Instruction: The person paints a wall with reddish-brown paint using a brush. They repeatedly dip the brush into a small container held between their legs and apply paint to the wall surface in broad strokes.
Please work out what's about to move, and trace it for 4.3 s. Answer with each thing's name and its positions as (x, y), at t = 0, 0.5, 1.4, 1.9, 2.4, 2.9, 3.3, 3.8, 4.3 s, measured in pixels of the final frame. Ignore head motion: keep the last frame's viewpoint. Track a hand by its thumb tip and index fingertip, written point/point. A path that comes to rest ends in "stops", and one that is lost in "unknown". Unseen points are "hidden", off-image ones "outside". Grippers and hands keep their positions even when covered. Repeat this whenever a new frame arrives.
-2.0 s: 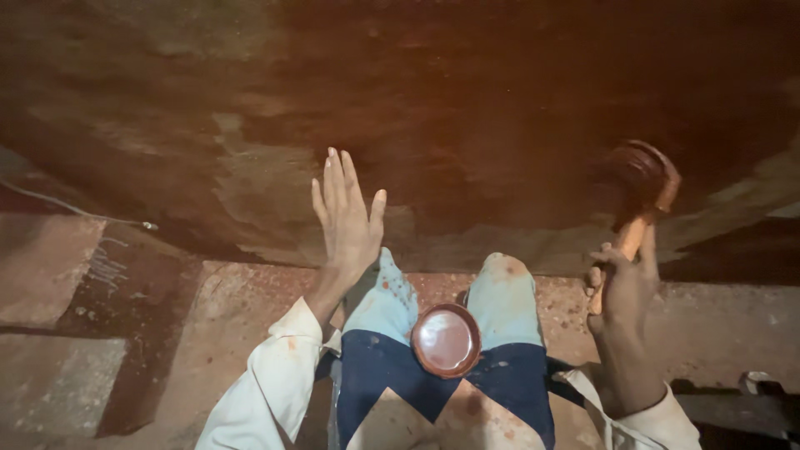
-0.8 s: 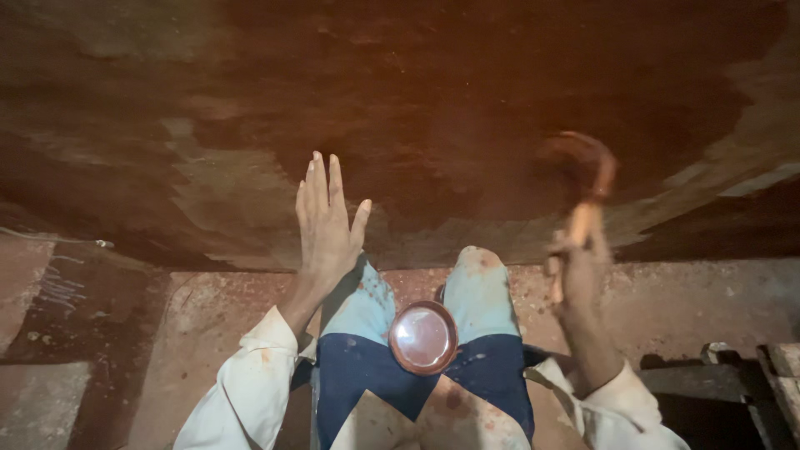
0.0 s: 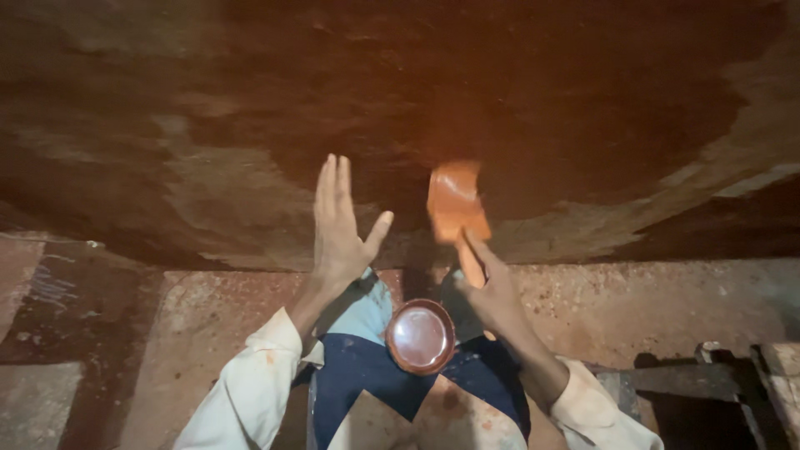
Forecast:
wide paintbrush with orange handle: (464, 235) (478, 184) (458, 183) (646, 214) (488, 228) (640, 216) (483, 226) (660, 224) (455, 243)
left hand: (388, 214)/(340, 159) (328, 218)/(326, 202) (363, 203)/(336, 169) (373, 207)/(344, 166) (383, 210)/(360, 163) (385, 211)/(358, 164) (383, 210)/(354, 164) (390, 211)/(355, 162) (390, 215)/(351, 164)
right hand: (458, 281)/(467, 229) (468, 249)/(486, 182) (442, 233)/(471, 166) (605, 238)/(608, 221) (474, 274)/(478, 247) (602, 239)/(604, 228) (479, 271)/(488, 252) (619, 234)/(620, 228) (455, 276)/(452, 259)

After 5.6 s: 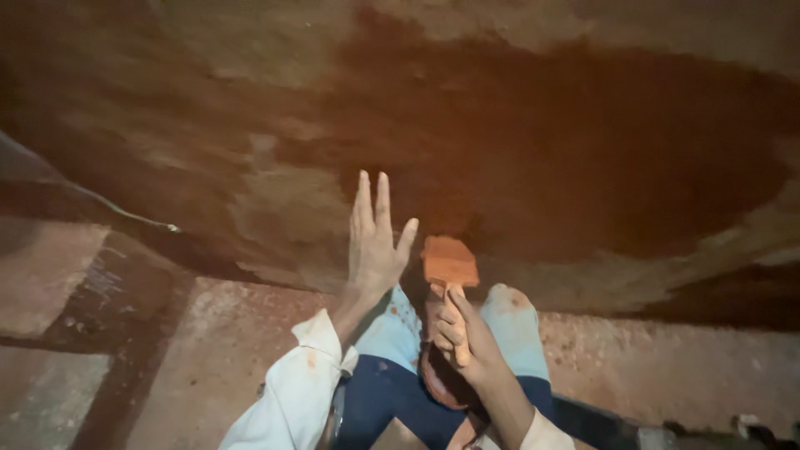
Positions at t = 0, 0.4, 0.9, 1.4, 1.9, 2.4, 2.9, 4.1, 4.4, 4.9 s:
wide paintbrush with orange handle: (451, 283) (478, 188) (591, 252) (673, 274) (488, 271) (681, 275) (553, 275) (481, 285) (486, 279) (554, 285)
left hand: (414, 224)/(380, 175) (402, 225)/(374, 181) (407, 226)/(374, 183) (414, 230)/(387, 187) (418, 235)/(394, 191) unknown
right hand: (454, 290)/(435, 287) (515, 219)/(454, 215) (590, 273)/(570, 277) (664, 283)/(641, 285) (498, 293)/(488, 285) (679, 287)/(660, 283) (555, 283)/(532, 291) (488, 290)/(478, 311) (497, 292)/(485, 304) (549, 287)/(530, 290)

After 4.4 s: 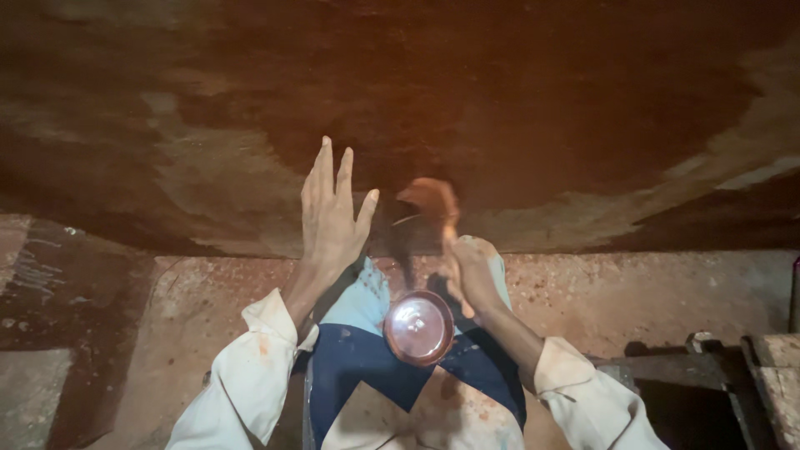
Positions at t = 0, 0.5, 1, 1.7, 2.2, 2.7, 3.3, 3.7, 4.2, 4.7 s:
wide paintbrush with orange handle: (449, 229) (517, 228) (449, 219) (480, 217) (513, 224) (507, 216) (581, 215) (502, 215) (566, 207) (481, 215)
right hand: (460, 241)/(450, 254) (511, 230)/(493, 236) (455, 237)/(445, 243) (482, 243)/(474, 243) (510, 233)/(491, 235) (506, 228)/(488, 240) (576, 226)/(560, 225) (505, 228)/(489, 236) (563, 221)/(546, 222) (486, 240)/(474, 235)

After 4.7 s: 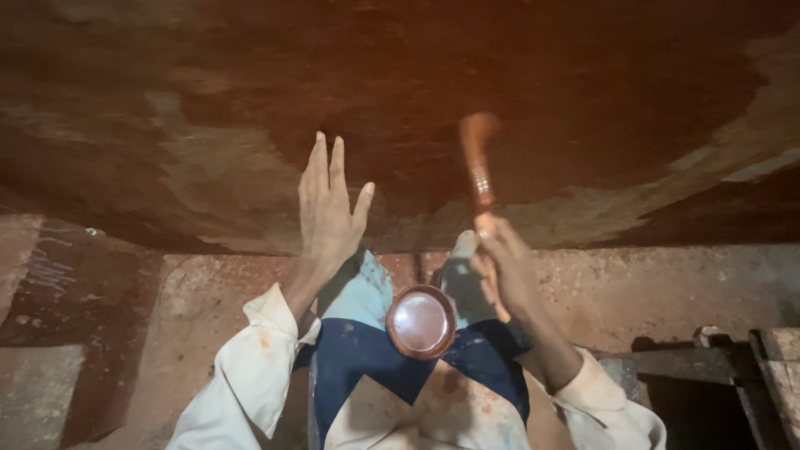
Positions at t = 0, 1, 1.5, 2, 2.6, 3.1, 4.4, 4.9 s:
wide paintbrush with orange handle: (484, 206) (461, 216) (634, 207) (458, 198) (589, 188) (525, 194) (618, 211) (451, 219)
right hand: (488, 232)/(477, 228) (470, 230)/(460, 247) (621, 207)/(606, 211) (473, 225)/(442, 213) (582, 200)/(569, 202) (528, 210)/(510, 218) (624, 220)/(594, 212) (465, 227)/(444, 237)

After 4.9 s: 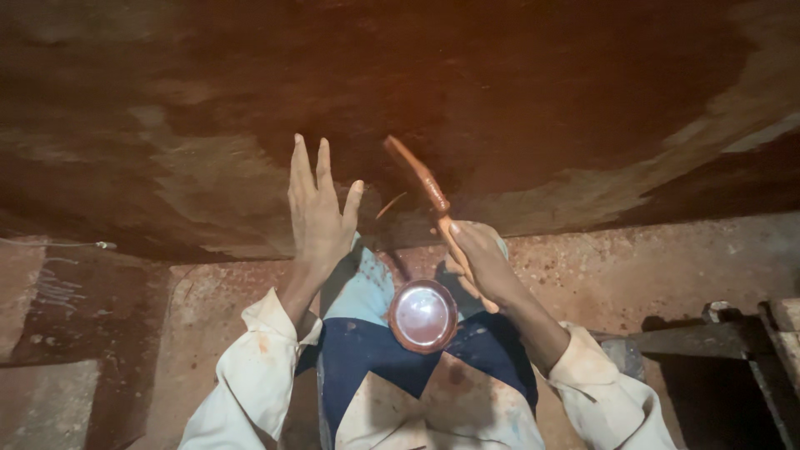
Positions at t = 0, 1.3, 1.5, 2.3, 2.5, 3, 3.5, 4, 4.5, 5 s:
wide paintbrush with orange handle: (442, 215) (423, 223) (470, 194) (469, 193) (433, 219) (612, 192) (459, 199) (640, 169) (518, 187) (522, 187)
right hand: (456, 222)/(437, 233) (437, 234)/(422, 243) (480, 209)/(465, 221) (475, 212)/(462, 213) (441, 226)/(428, 229) (614, 199)/(587, 194) (465, 212)/(451, 219) (637, 184)/(622, 174) (521, 201)/(508, 209) (526, 201)/(510, 205)

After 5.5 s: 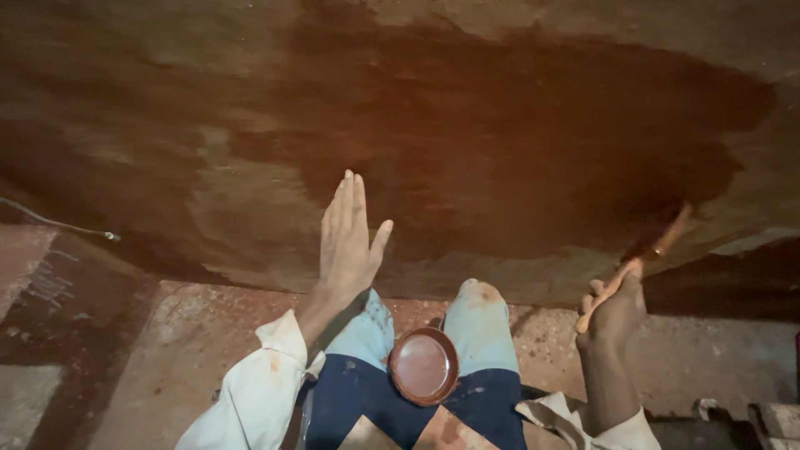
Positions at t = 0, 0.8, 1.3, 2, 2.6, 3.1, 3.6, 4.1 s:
wide paintbrush with orange handle: (641, 259) (570, 256) (468, 255) (608, 265) (477, 252) (588, 244) (521, 245) (529, 249)
right hand: (638, 266)/(623, 257) (571, 272)/(550, 268) (477, 269)/(461, 279) (603, 257)/(585, 259) (468, 274)/(465, 273) (559, 249)/(556, 257) (499, 263)/(499, 267) (511, 259)/(509, 269)

